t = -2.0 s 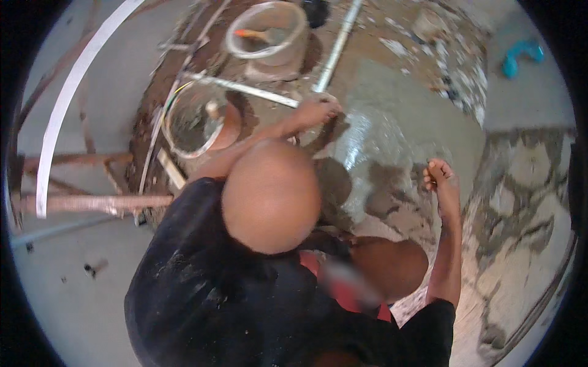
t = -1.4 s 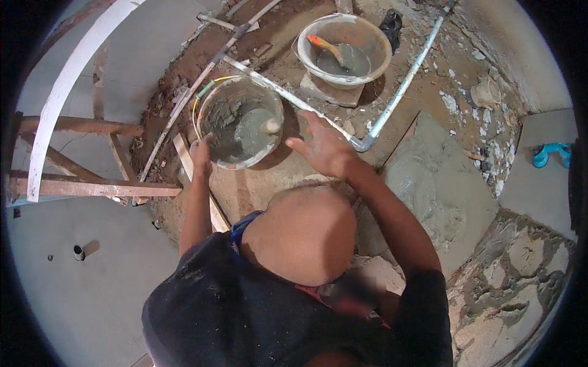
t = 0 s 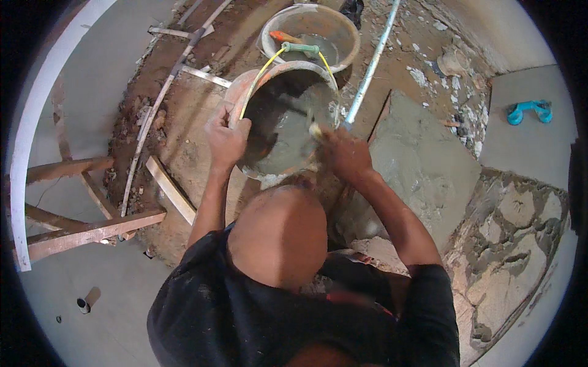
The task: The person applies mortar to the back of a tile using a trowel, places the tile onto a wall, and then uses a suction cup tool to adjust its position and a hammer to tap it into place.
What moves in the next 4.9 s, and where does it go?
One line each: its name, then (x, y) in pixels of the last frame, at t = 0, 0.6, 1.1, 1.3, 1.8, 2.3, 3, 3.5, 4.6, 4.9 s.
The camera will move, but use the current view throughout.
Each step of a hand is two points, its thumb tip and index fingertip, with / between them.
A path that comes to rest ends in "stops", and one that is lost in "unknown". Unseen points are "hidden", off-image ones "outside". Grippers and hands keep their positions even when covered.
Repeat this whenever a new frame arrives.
orange mortar bucket with yellow handle: (283, 119) (292, 126) (317, 129) (325, 130) (332, 138) (358, 137) (386, 150) (425, 160) (446, 185) (437, 172)
wooden-handled trowel: (308, 121) (337, 150) (344, 129) (339, 143) (319, 152) (329, 161) (394, 179) (434, 178) (386, 165) (398, 186)
left hand: (246, 122)/(243, 117) (259, 124)/(253, 123) (296, 127)/(290, 125) (313, 132)/(308, 127) (313, 136)/(316, 125) (313, 117)/(307, 114) (364, 118)/(362, 114) (429, 141)/(423, 132) (467, 169)/(467, 158) (443, 134)/(438, 128)
right hand: (327, 156)/(325, 129) (349, 179)/(352, 163) (363, 151)/(364, 132) (355, 167)/(355, 153) (341, 178)/(340, 164) (361, 199)/(357, 180) (411, 222)/(418, 202) (437, 222)/(448, 208) (395, 204)/(410, 188) (403, 225)/(417, 212)

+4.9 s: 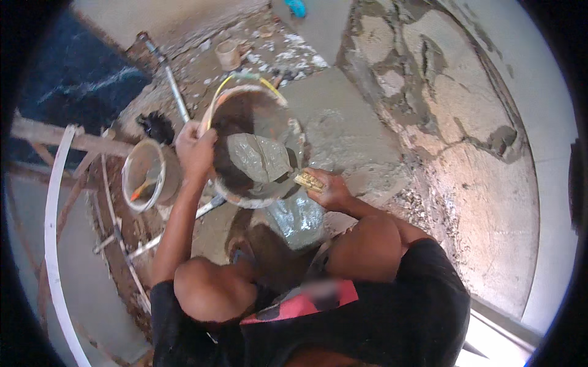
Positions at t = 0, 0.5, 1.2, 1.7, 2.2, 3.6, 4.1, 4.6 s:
orange mortar bucket with yellow handle: (253, 144) (237, 156) (238, 163) (236, 163) (239, 164) (231, 147) (221, 147) (221, 139)
wooden-handled trowel: (287, 172) (355, 106) (367, 65) (372, 80) (363, 88) (258, 154) (257, 165) (272, 122)
left hand: (212, 132)/(207, 134) (194, 151)/(190, 152) (195, 161)/(190, 161) (194, 160)/(188, 161) (196, 163)/(191, 163) (206, 146)/(200, 145) (201, 144)/(193, 148) (215, 128)/(208, 129)
right hand: (310, 191)/(307, 170) (357, 132)/(364, 121) (371, 74)/(372, 80) (376, 93)/(377, 97) (366, 95)/(366, 101) (280, 173)/(275, 154) (282, 171)/(280, 157) (296, 128)/(285, 117)

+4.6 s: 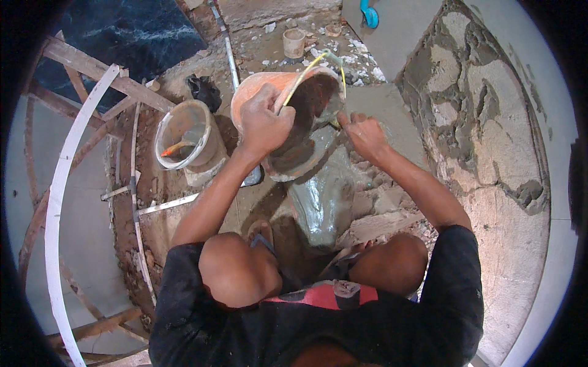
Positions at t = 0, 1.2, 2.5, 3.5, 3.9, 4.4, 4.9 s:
orange mortar bucket with yellow handle: (288, 119) (301, 121) (272, 149) (275, 150) (266, 153) stops
wooden-handled trowel: (331, 118) (304, 159) (416, 110) (408, 98) (419, 87) (415, 107) (410, 104)
left hand: (286, 107)/(279, 105) (262, 102)/(257, 100) (229, 136)/(226, 137) (232, 142)/(229, 140) (225, 147)/(221, 145) stops
right hand: (353, 130)/(344, 118) (323, 185)/(324, 162) (415, 126)/(416, 126) (414, 101)/(415, 111) (426, 94)/(425, 101) (416, 118)/(419, 127) (412, 112)/(415, 122)

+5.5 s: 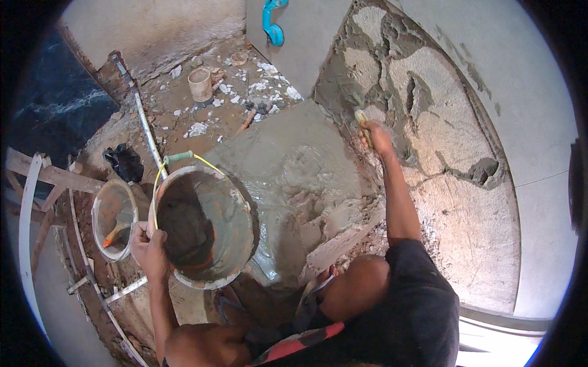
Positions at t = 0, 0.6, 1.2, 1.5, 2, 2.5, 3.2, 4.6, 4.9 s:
orange mortar bucket with yellow handle: (201, 227) (223, 198) (213, 194) (209, 190) (196, 190) (194, 183) (188, 169) (189, 181) (208, 181)
wooden-handled trowel: (356, 110) (253, 197) (220, 185) (244, 195) (239, 215) (220, 195) (248, 183) (214, 207) (214, 203)
left hand: (158, 232)/(154, 233) (183, 198)/(176, 197) (177, 194)/(172, 194) (174, 193)/(167, 192) (171, 195)/(163, 195) (168, 196)/(161, 198) (154, 186)/(147, 188) (166, 204)/(161, 201) (162, 199)/(158, 198)
right hand: (364, 124)/(361, 125) (282, 212)/(273, 194) (252, 198)/(243, 175) (263, 209)/(260, 193) (265, 218)/(269, 219) (231, 209)/(236, 195) (280, 183)/(262, 167) (238, 220)/(223, 199) (247, 228)/(236, 203)

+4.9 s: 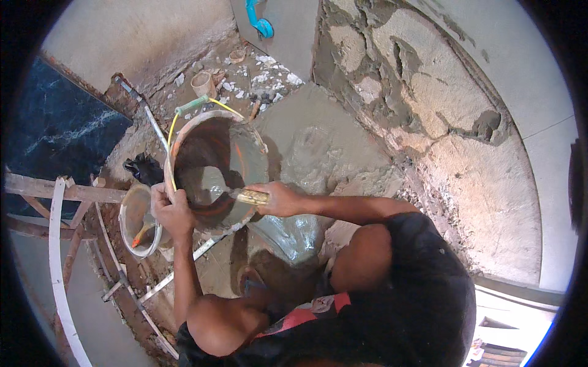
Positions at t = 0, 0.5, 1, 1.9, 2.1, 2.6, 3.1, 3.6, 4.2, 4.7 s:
orange mortar bucket with yellow handle: (217, 171) (207, 196) (202, 240) (184, 290) (182, 298) (166, 303) stops
wooden-handled trowel: (227, 191) (324, 128) (355, 84) (271, 126) (202, 253) (183, 294) (183, 297) (183, 297) (183, 297) hidden
large grey tile with mortared back: (308, 170) (308, 170) (308, 170) (308, 170) (308, 170) (308, 170) (308, 170) (298, 173) (304, 173) (296, 181)
left hand: (177, 192)/(173, 192) (166, 210)/(163, 212) (166, 259)/(161, 260) (169, 318)/(168, 316) (168, 325)/(170, 321) (130, 332)/(131, 331) (214, 215)/(219, 213) (227, 206)/(230, 213) (221, 196)/(230, 200) (210, 192)/(220, 197)
right hand: (260, 210)/(247, 188) (337, 157)/(338, 136) (365, 94)/(364, 98) (303, 137)/(302, 137) (221, 255)/(227, 252) (180, 291)/(191, 291) (373, 204)/(372, 206) (347, 259)/(358, 238) (368, 235)/(365, 236) (370, 220)/(367, 221)

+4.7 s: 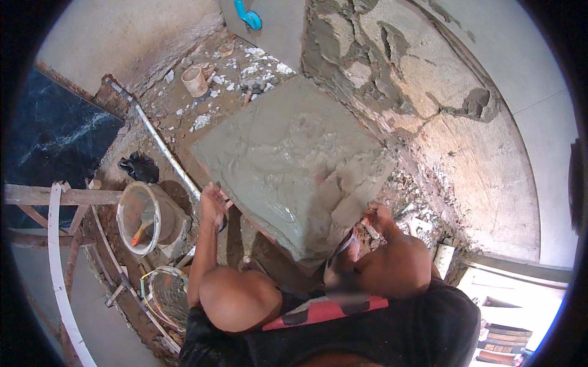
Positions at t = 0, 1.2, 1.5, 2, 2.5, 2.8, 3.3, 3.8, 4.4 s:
large grey tile with mortared back: (294, 168) (365, 97) (385, 95) (400, 77) (403, 64) (407, 65) (389, 58) (393, 54) (396, 53)
left hand: (210, 182)/(220, 186) (298, 9)/(306, 14) outside/(321, 2) outside outside outside outside outside outside
right hand: (370, 203)/(367, 205) (426, 171)/(420, 171) (422, 166)/(416, 166) (430, 154)/(421, 161) (434, 153)/(426, 163) (437, 152)/(435, 161) (438, 151)/(433, 159) (441, 148)/(435, 159) (442, 152)/(438, 160)

